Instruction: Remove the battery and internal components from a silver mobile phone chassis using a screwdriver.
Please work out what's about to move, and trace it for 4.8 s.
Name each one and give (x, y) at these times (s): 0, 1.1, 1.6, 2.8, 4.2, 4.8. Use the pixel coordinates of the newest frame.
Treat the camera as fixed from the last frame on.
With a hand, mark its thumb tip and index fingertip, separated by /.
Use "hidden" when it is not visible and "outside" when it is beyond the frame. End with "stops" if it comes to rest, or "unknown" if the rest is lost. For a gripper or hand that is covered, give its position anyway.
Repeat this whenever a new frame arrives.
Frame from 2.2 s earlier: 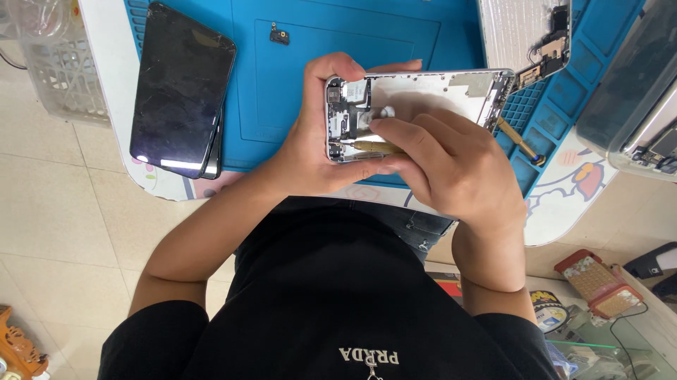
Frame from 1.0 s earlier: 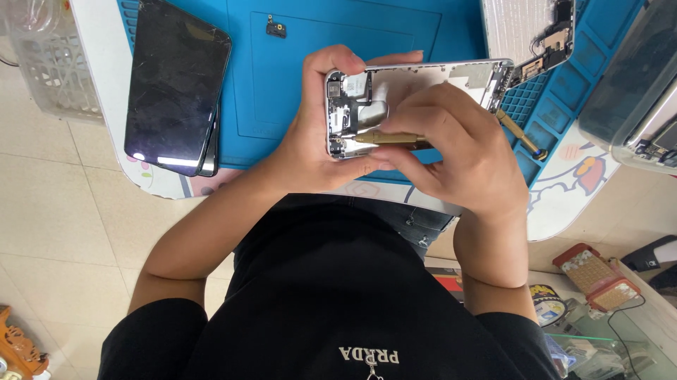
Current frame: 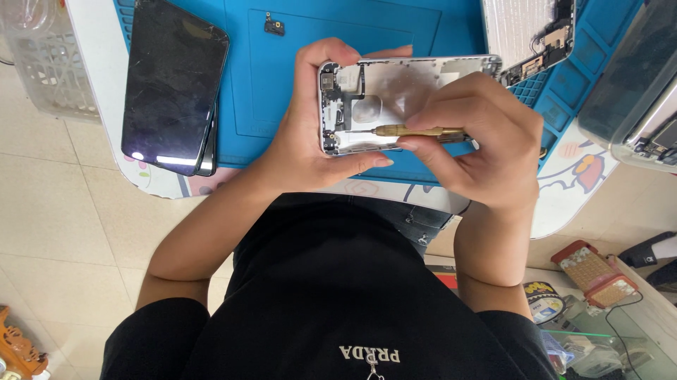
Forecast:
silver phone chassis with rear camera: (408, 104) (351, 124) stops
brass precision screwdriver: (419, 131) (430, 110) (414, 113) (412, 114) (413, 117) (418, 115)
left hand: (391, 160)/(349, 66) (338, 135)/(322, 94) (352, 122)/(340, 101) (351, 124)/(343, 108) (353, 125)/(345, 110) (351, 123)/(336, 109)
right hand: (393, 137)/(417, 117) (411, 110)/(428, 104) (386, 120)/(407, 103) (389, 122)/(409, 105) (388, 125)/(408, 106) (393, 121)/(414, 102)

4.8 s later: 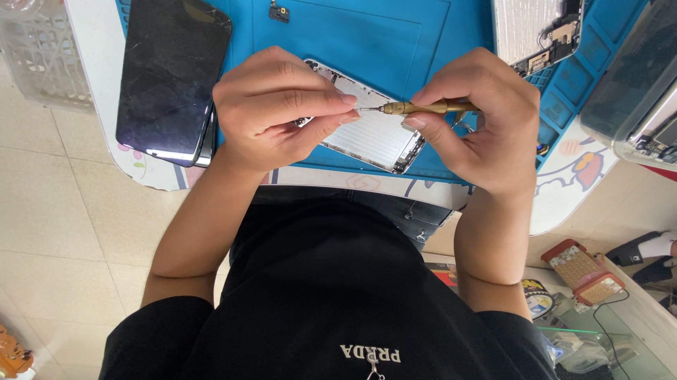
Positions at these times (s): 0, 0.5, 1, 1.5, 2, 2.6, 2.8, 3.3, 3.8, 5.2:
brass precision screwdriver: (427, 108) (422, 107) (420, 107) (421, 106) (421, 105) (420, 106) (420, 105) (427, 63) (420, 57) (417, 70)
left hand: (360, 115)/(348, 99) (350, 95)/(340, 100) (351, 99)/(347, 96) (353, 101)/(347, 97) (354, 100)/(344, 100) (355, 103)/(345, 99) (355, 103)/(343, 97) (323, 94)/(308, 57) (310, 92)/(294, 59) (272, 113)/(254, 75)
right hand: (402, 114)/(424, 95) (398, 109)/(416, 98) (396, 107)/(413, 94) (397, 108)/(415, 95) (398, 108)/(411, 94) (399, 109)/(410, 96) (401, 111)/(412, 97) (429, 75)/(423, 57) (414, 61)/(418, 58) (324, 147)/(314, 136)

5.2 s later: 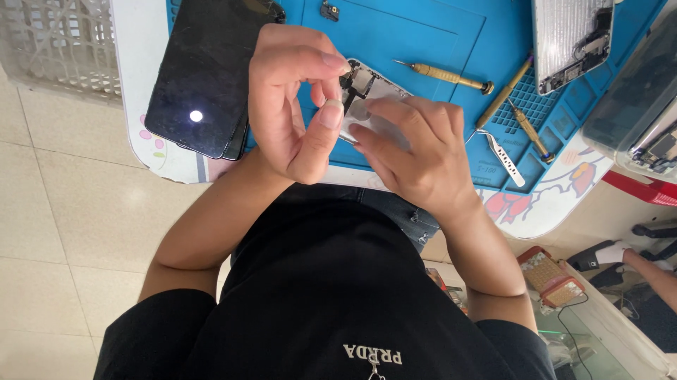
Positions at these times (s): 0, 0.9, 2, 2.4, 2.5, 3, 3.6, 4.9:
small black flex cable with bracket: hidden hidden (387, 137) (380, 138) (380, 138) (399, 143) (406, 136) (460, 136)
left hand: (338, 103)/(329, 62) (344, 102)/(337, 62) (376, 139)/(388, 136) (380, 141)/(385, 135) (377, 139)/(383, 128) (401, 141)/(405, 144) (387, 133)/(410, 133) (433, 153)/(465, 126)
right hand: (361, 142)/(355, 129) (353, 122)/(345, 107) (383, 153)/(382, 156) (400, 139)/(415, 139) (413, 136)/(426, 130) (402, 148)/(402, 129) (405, 141)/(404, 133) (464, 133)/(459, 133)

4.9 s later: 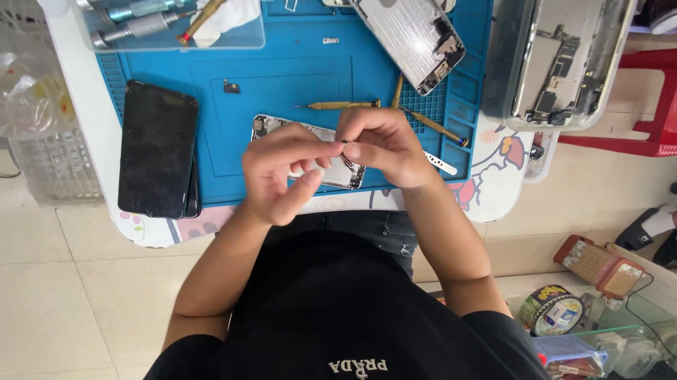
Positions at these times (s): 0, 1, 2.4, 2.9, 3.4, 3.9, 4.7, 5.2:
silver phone chassis with ribbed interior: (407, 32) (400, 11) (359, 213) (358, 219) (359, 227) (358, 221) (363, 225) (356, 223)
small black flex cable with bracket: (347, 155) (420, 166) (348, 186) (353, 166) (347, 175) (350, 176) (361, 183) (346, 179)
left hand: (319, 173)/(333, 147) (383, 36)/(348, 48) (332, 210)/(345, 186) (331, 211)/(346, 186) (335, 221)/(349, 193) (332, 216)/(347, 186) (337, 219)/(352, 190) (332, 212)/(347, 195)
right hand: (347, 152)/(346, 153) (422, 162)/(418, 162) (356, 194)/(360, 184) (366, 173)/(373, 161) (362, 177)/(365, 164) (375, 194)/(374, 179) (376, 208)/(357, 200) (363, 203)/(353, 188)

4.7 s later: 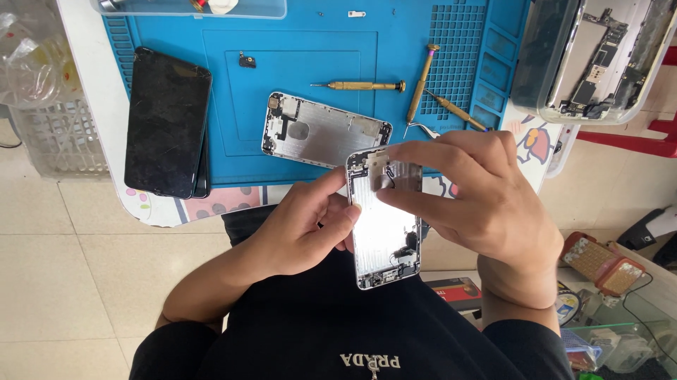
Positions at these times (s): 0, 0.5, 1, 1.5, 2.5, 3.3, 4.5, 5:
silver phone chassis with ribbed interior: (385, 217) (377, 214) (380, 219) (383, 226) (386, 220) (359, 199) (353, 206) (351, 206)
small black flex cable with bracket: (387, 174) (370, 169) (364, 170) (363, 169) (367, 162) (343, 155) stops
left hand: (358, 210)/(373, 181) (353, 202)/(367, 186) (358, 211)/(368, 191) (359, 215)/(373, 201) (360, 210)/(371, 197) (336, 162)/(342, 155) (331, 157)/(337, 151) (331, 154)/(336, 150)
right hand: (401, 200)/(383, 191) (387, 194)/(377, 179) (373, 173)/(377, 165) (372, 165)/(376, 154) (379, 160)/(372, 145) (384, 149)/(367, 126) (368, 159)/(361, 138) (357, 159)/(358, 140)

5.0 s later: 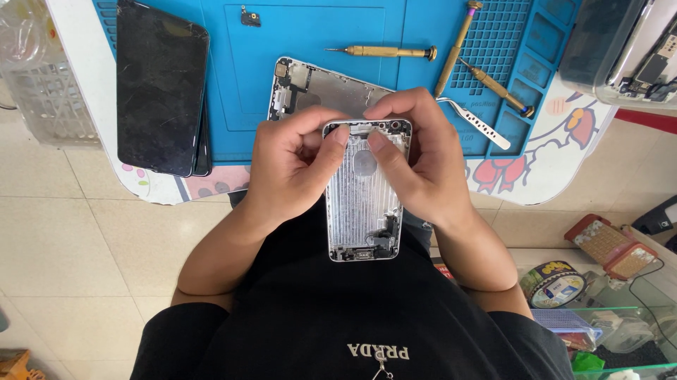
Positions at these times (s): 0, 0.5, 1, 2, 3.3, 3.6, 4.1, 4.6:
silver phone chassis with ribbed interior: (366, 191) (361, 187) (361, 185) (361, 184) (368, 191) (365, 202) (318, 216) (310, 194)
small black flex cable with bracket: (357, 136) (353, 128) (353, 126) (352, 125) (350, 122) (347, 128) (308, 145) (282, 131)
left hand: (346, 131)/(352, 126) (341, 121)/(354, 114) (341, 117)/(354, 112) (338, 118)/(352, 111) (337, 115)/(360, 98) (332, 122)/(356, 69) (288, 138)/(299, 75) (260, 124)/(249, 66)
right hand: (376, 138)/(379, 116) (367, 132)/(376, 110) (366, 129)/(375, 107) (367, 128)/(374, 108) (369, 121)/(371, 89) (365, 133)/(366, 60) (400, 87)/(388, 63) (382, 61)/(384, 44)

